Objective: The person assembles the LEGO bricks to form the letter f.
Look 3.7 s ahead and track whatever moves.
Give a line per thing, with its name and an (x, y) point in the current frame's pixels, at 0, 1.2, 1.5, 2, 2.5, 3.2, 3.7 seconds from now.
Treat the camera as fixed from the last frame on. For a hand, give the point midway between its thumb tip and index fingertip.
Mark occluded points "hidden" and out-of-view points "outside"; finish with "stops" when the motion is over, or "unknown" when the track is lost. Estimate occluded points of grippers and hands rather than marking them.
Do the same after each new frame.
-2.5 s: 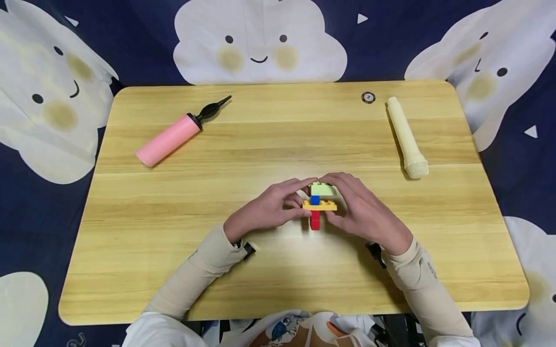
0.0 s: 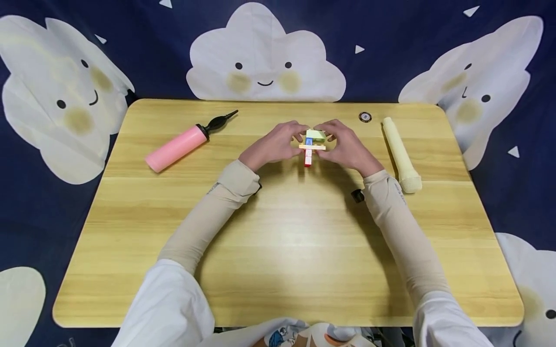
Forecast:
left hand: (306, 140) (303, 149) (302, 148) (302, 148) (301, 146) (301, 145) (294, 151)
right hand: (315, 140) (309, 148) (309, 148) (308, 148) (310, 147) (319, 141) (326, 145)

